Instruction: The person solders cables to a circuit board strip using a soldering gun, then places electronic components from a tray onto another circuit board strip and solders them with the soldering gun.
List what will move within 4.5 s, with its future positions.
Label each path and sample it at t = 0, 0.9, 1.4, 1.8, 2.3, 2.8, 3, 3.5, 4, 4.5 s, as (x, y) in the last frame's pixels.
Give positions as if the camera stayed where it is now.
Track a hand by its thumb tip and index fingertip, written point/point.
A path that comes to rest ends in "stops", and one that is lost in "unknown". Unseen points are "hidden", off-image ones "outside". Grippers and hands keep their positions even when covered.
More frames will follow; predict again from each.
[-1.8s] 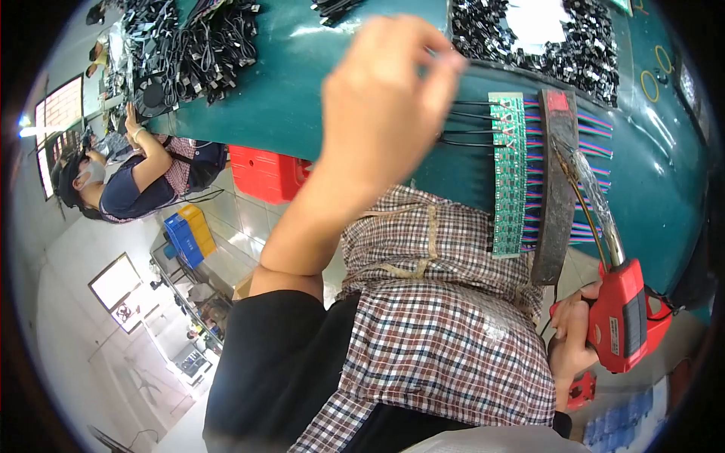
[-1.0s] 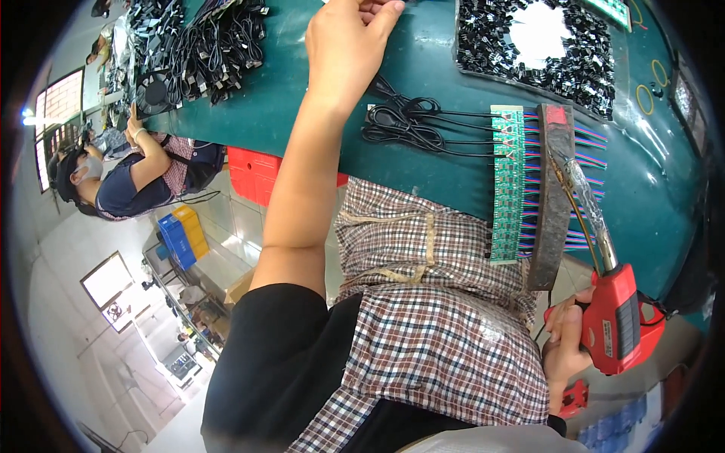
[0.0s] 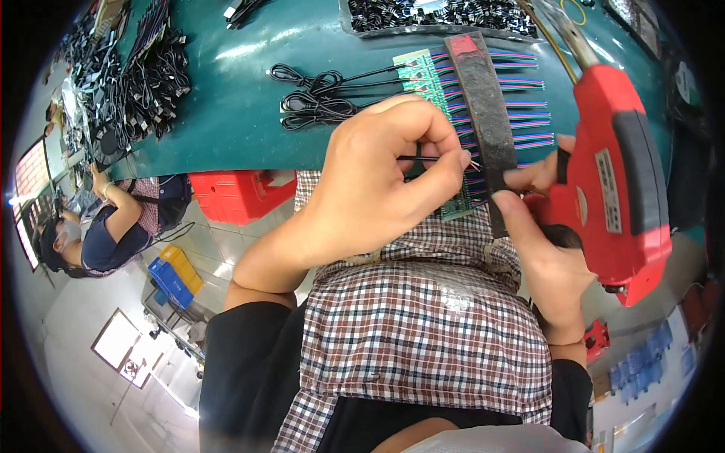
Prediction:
red soldering gun: (609, 159) (614, 214) (572, 233) (566, 229) (576, 234) (571, 239) (571, 240) (584, 242) (601, 240) (609, 238)
black USB cable: (417, 159) (396, 118) (400, 114) (400, 115) (396, 114) (407, 122) (409, 123) (421, 127) (392, 148) (363, 170)
left hand: (451, 157)/(440, 160) (418, 117)/(403, 121) (424, 109)/(410, 109) (419, 108)/(407, 110) (411, 107)/(398, 110) (421, 116)/(405, 117) (422, 117)/(406, 119) (433, 119)/(412, 121) (435, 117)/(419, 120) (272, 43)/(262, 38)
right hand: (499, 202)/(534, 145) (544, 244)/(565, 194) (527, 259)/(530, 244) (511, 259)/(521, 233) (526, 254)/(532, 250) (527, 262)/(530, 251) (527, 262)/(531, 256) (532, 264)/(542, 261) (550, 255)/(556, 253) (559, 250)/(567, 247)

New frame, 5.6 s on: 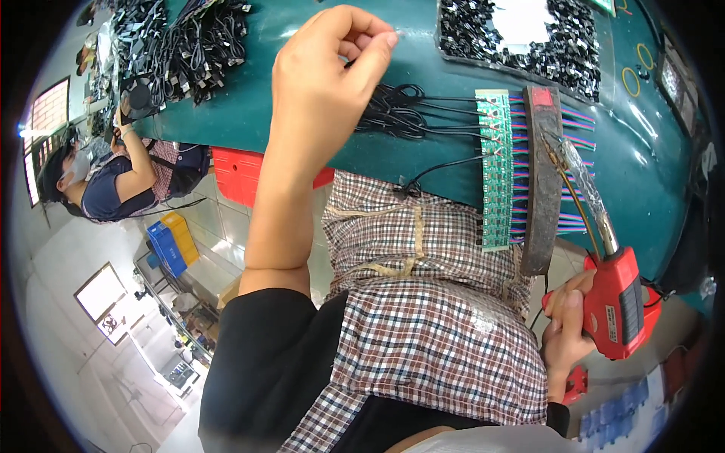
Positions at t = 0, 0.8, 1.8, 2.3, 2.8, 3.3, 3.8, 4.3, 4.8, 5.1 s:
red soldering gun: (614, 289) (640, 217) (584, 287) (581, 286) (588, 293) (601, 303) (610, 305) (601, 307) (582, 295) (583, 293)
black USB cable: (353, 62) (492, 219) hidden hidden hidden hidden hidden (468, 161) stops
left hand: (389, 41)/(376, 44) (507, 222)/(512, 220) (480, 150)/(473, 147) (482, 147)/(469, 142) (482, 149)/(472, 145) (491, 160)/(482, 154) (498, 167)/(497, 162) (479, 163)/(474, 155) stops
right hand: (570, 288)/(572, 293) (546, 234)/(576, 202) (538, 302)/(543, 294) (538, 301)/(545, 292) (541, 303)/(547, 299) (551, 312)/(561, 299) (566, 310)/(573, 295) (553, 314)/(563, 298) (537, 310)/(543, 299) (537, 308)/(542, 300)

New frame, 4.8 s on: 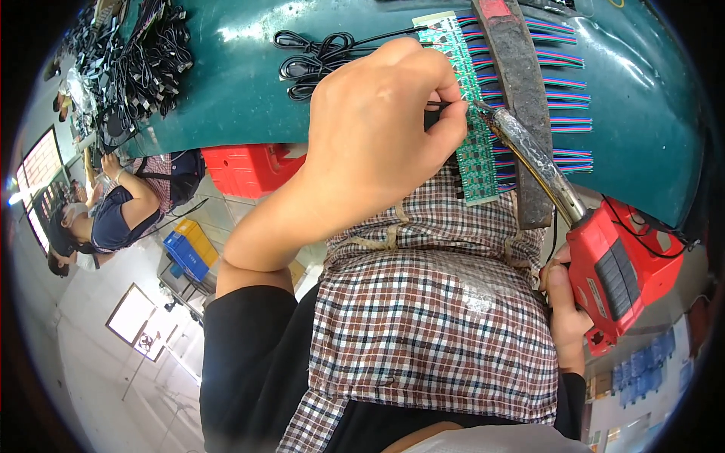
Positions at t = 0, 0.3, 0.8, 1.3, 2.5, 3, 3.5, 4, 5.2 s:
red soldering gun: (600, 249) (601, 247) (610, 257) (634, 257) (641, 247) (642, 247) (653, 180) (667, 159) (596, 247)
black USB cable: (437, 104) (437, 102) (444, 104) hidden (310, 130) stops
black USB cable: hidden hidden hidden hidden outside (279, 29) (449, 138) (477, 179) hidden
left hand: (449, 103)/(438, 100) (451, 101)/(442, 96) (451, 100)/(443, 99) (445, 75)/(422, 61) outside (313, 23)/(303, 22) (481, 140)/(477, 137) (498, 188)/(500, 180) (447, 106)/(439, 105)
right hand: (550, 269)/(556, 256) (550, 267)/(555, 257) (561, 267)/(564, 265) (588, 258)/(596, 247) (589, 252)/(595, 245) (587, 252)/(597, 242) (541, 201)/(585, 147) (539, 190)/(588, 133) (547, 268)/(554, 259)

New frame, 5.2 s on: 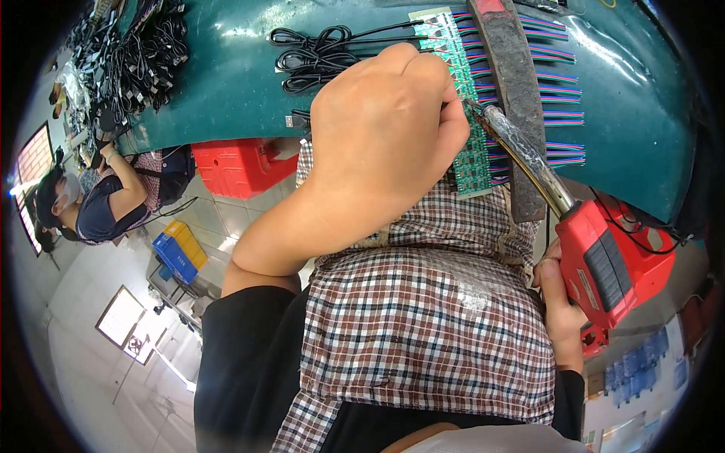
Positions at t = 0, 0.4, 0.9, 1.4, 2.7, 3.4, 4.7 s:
red soldering gun: (589, 242) (596, 249) (608, 253) (631, 256) (591, 258) (595, 257) (634, 254)
black USB cable: hidden hidden hidden (440, 100) (439, 111) hidden (381, 134)
left hand: (440, 100)/(433, 99) (439, 102)/(434, 97) (440, 99)/(431, 95) (463, 111)/(454, 103) (443, 109)/(436, 102) unknown
right hand: (540, 264)/(547, 255) (545, 265)/(552, 257) (553, 263)/(564, 259) (575, 262)/(576, 252) (545, 275)/(550, 264) (545, 273)/(551, 269) (586, 254)/(586, 252)

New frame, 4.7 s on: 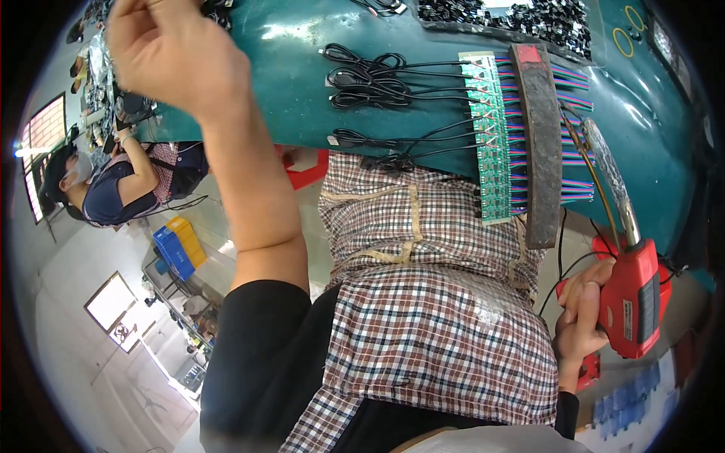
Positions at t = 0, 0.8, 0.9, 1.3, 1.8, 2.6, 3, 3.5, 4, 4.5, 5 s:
red soldering gun: (631, 281) (633, 199) (630, 201) (621, 206) (636, 206) (652, 268) (594, 286) (586, 272) (590, 280) (585, 274) (587, 283)
black USB cable: hidden (490, 193) (491, 195) (492, 202) (493, 195) (460, 152) hidden hidden hidden hidden hidden
left hand: outside (512, 202)/(512, 194) (511, 204)/(511, 195) (513, 214)/(510, 204) (513, 212)/(509, 206) (478, 153)/(467, 153) (473, 135)/(460, 133) (468, 129)/(456, 128) (470, 131)/(455, 131) stops
right hand: (589, 280)/(589, 279) (539, 224)/(575, 176) (540, 224)/(574, 178) (544, 228)/(572, 185) (546, 225)/(579, 178) (590, 276)/(617, 238) (546, 298)/(556, 282) (540, 286)/(547, 281) (544, 292)/(547, 284) (530, 291)/(541, 272) (533, 298)/(544, 278)

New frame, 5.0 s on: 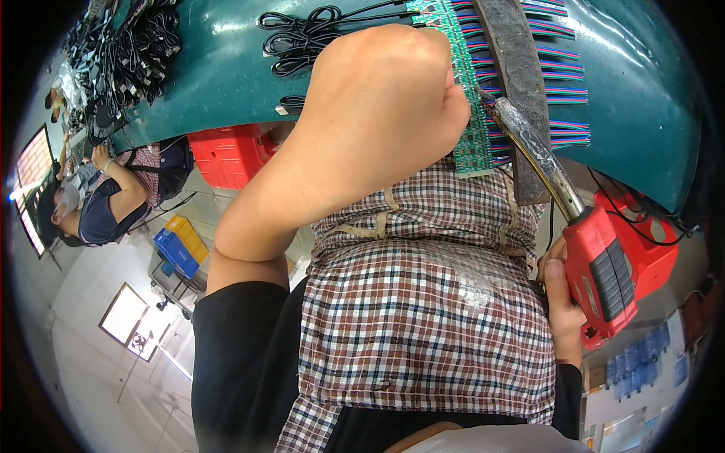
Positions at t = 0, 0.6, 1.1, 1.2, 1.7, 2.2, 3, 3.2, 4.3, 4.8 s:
red soldering gun: (595, 249) (595, 253) (606, 259) (607, 260) (598, 255) (591, 247) (617, 256) (629, 253) (637, 255) (634, 249)
black USB cable: hidden hidden (433, 88) (435, 89) (440, 93) hidden hidden hidden (416, 134) (416, 134)
left hand: (446, 88)/(425, 89) (443, 89)/(423, 92) (445, 87)/(435, 89) (445, 87)/(437, 90) (451, 93)/(439, 91) (449, 95)/(444, 93) (456, 97)/(446, 95) (369, 4)/outside unknown
right hand: (537, 267)/(548, 244) (545, 265)/(551, 262) (552, 268)/(563, 267) (553, 267)/(564, 268) (550, 271)/(556, 255) (545, 267)/(548, 258) (562, 263)/(569, 263) (579, 257)/(583, 258) stops

